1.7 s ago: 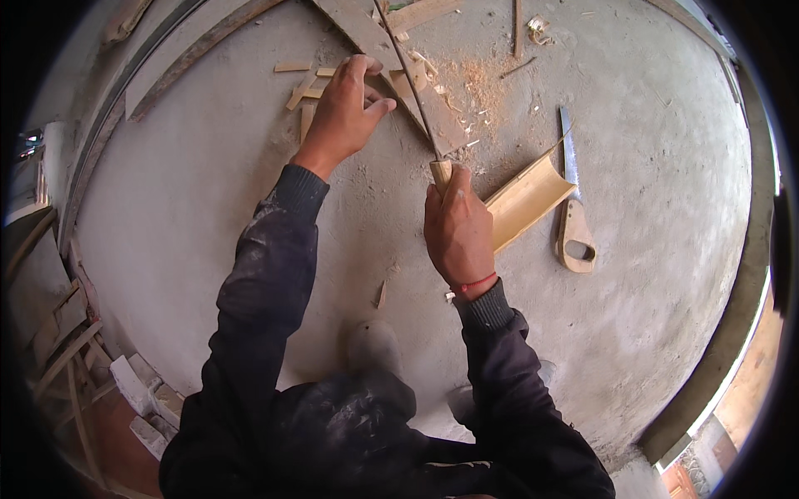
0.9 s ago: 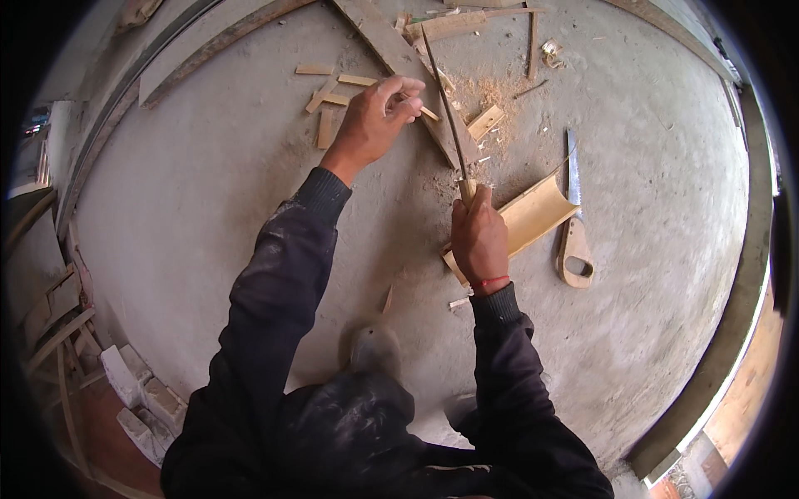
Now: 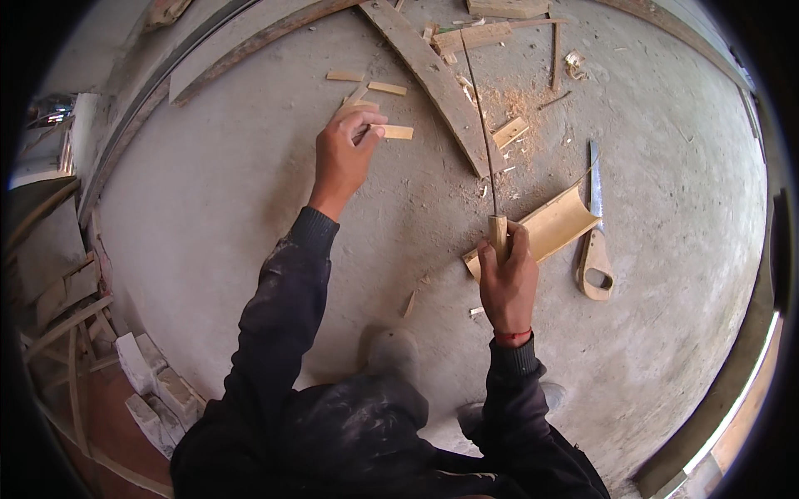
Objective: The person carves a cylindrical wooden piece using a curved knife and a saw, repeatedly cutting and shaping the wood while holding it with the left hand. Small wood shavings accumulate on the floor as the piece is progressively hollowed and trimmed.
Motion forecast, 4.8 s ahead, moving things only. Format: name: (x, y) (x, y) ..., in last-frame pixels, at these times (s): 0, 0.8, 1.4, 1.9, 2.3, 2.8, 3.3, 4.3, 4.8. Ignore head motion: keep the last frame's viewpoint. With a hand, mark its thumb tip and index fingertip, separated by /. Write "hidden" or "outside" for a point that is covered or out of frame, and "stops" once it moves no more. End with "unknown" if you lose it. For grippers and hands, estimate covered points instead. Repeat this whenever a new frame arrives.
long curved knife with wooden handle: (487, 152) (479, 136) (477, 125) (477, 126) (484, 117) (480, 120) (470, 118) (460, 112) (452, 114)
flat bamboo strip: (392, 131) (451, 109) (463, 102) (463, 100) (468, 99) (465, 113) (458, 110) (449, 91) (433, 92)
left hand: (384, 131)/(382, 120) (458, 113)/(451, 101) (463, 108)/(459, 98) (463, 104)/(459, 96) (465, 103)/(460, 96) (461, 110)/(455, 100) (453, 109)/(448, 94) (449, 91)/(445, 84) (425, 79)/(424, 77)
right hand: (483, 246)/(500, 226) (479, 223)/(495, 207) (480, 207)/(497, 194) (481, 206)/(497, 195) (481, 204)/(498, 200) (478, 200)/(495, 193) (471, 198)/(484, 193) (458, 191)/(473, 191) (451, 191)/(464, 189)

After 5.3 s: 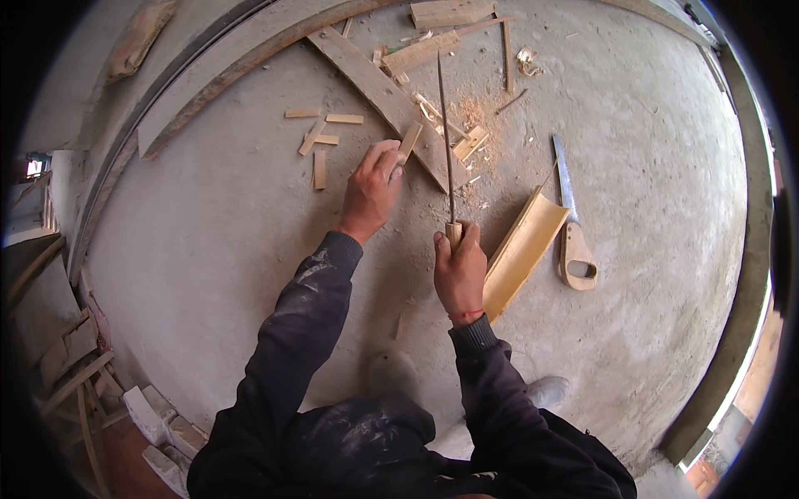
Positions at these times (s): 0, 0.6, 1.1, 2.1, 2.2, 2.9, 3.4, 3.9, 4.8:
long curved knife with wooden handle: (447, 152) (448, 163) (435, 152) (615, 222) (616, 222) (624, 225) (639, 232) (628, 235) (628, 235)
half-cylinder bamboo section: (522, 253) (522, 253) (522, 253) (522, 253) (522, 253) (522, 253) (522, 253) (522, 253) (408, 270)
flat bamboo strip: (409, 140) (403, 135) (384, 134) (359, 173) (359, 173) (359, 173) (357, 171) (330, 175) (278, 183)
flat bamboo strip: (345, 119) (345, 119) (345, 119) (345, 119) (345, 119) (345, 119) (345, 119) (347, 121) (267, 189)
flat bamboo strip: (302, 112) (302, 112) (302, 112) (302, 112) (302, 112) (258, 167) stops
pair of thin bamboo strips: (317, 136) (317, 136) (317, 136) (277, 168) (271, 169) (265, 169) (251, 187) stops
left hand: (401, 164)/(398, 149) (413, 141)/(401, 133) (384, 132)/(375, 126) (287, 184)/(274, 177) (279, 183)/(265, 175) (273, 170)/(263, 171) (346, 169)/(339, 146) (342, 128)/(339, 112) (407, 222)/(443, 201)
right hand: (439, 234)/(458, 224) (442, 239)/(457, 230) (447, 228)/(463, 217) (592, 270)/(589, 267) (594, 270)/(590, 268) (602, 274)/(596, 274) (622, 280)/(635, 279) (625, 289)/(643, 283) (435, 263)/(437, 243)

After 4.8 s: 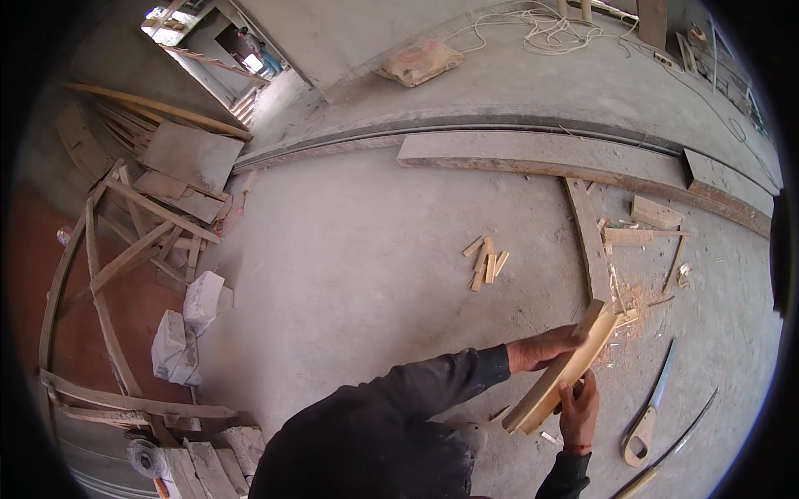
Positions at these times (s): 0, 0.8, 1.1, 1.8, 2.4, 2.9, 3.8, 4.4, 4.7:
half-cylinder bamboo section: (564, 369) (521, 329) (409, 299) (456, 315) (601, 298) (606, 294) (604, 299) (608, 303) (613, 304)
flat bamboo strip: (501, 263) (501, 263) (501, 263) (530, 259) (652, 321) (626, 289) (627, 290) (634, 297) (637, 298)
left hand: (587, 338)/(599, 344) (538, 305)/(530, 277) (434, 270)/(408, 254) (485, 332)/(478, 282) (603, 322)/(609, 274) (611, 301)/(610, 280) (610, 297)/(609, 285) (599, 326)/(618, 284) (601, 325)/(615, 284)
right hand: (569, 382)/(576, 371) (563, 361)/(573, 360) (523, 414)/(541, 401) (538, 270)/(538, 259) (651, 334)/(647, 326) (630, 291)/(627, 284) (629, 294)/(626, 297) (640, 299)/(636, 301) (643, 298)/(635, 301)

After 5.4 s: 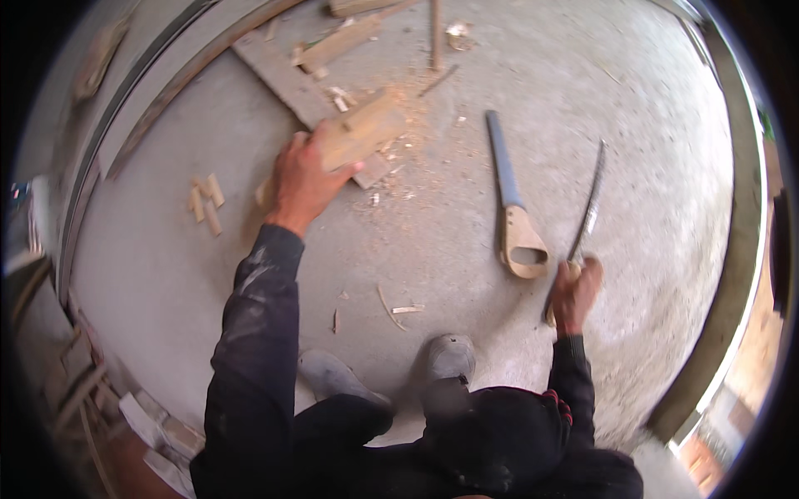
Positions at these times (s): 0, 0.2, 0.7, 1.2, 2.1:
long curved knife with wooden handle: (584, 227) (585, 226) (408, 150) (355, 173) (362, 171)
right hand: (559, 257)/(580, 250) (556, 288)/(573, 282) (461, 253)/(465, 241) (427, 264)/(435, 246) (428, 263)/(439, 246)

